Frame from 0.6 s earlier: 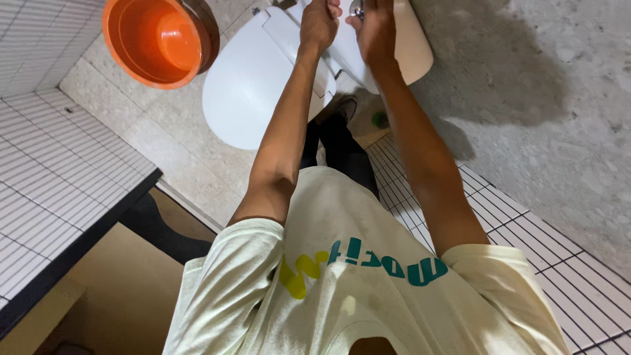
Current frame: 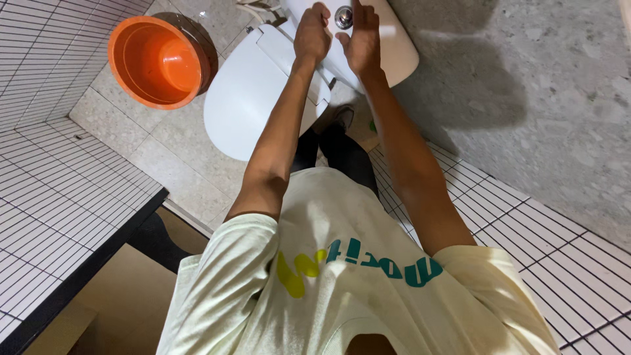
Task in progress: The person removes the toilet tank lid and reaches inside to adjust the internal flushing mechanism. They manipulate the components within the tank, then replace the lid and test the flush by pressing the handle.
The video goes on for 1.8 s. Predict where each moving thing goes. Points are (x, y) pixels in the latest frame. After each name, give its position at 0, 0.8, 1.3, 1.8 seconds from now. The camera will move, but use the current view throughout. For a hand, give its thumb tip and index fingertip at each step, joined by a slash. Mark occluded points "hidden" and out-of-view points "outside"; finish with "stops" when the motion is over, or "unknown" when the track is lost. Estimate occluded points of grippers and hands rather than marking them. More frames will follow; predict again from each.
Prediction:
white oval toilet seat lid: (251, 97) (251, 97) (251, 97) (254, 111)
left hand: (322, 29)/(324, 14) (219, 159)/(204, 149) (261, 169)/(261, 166) (244, 150)/(247, 150)
right hand: (339, 37)/outside (262, 131)/(250, 120) (253, 152)/(247, 141) (242, 143)/(236, 133)

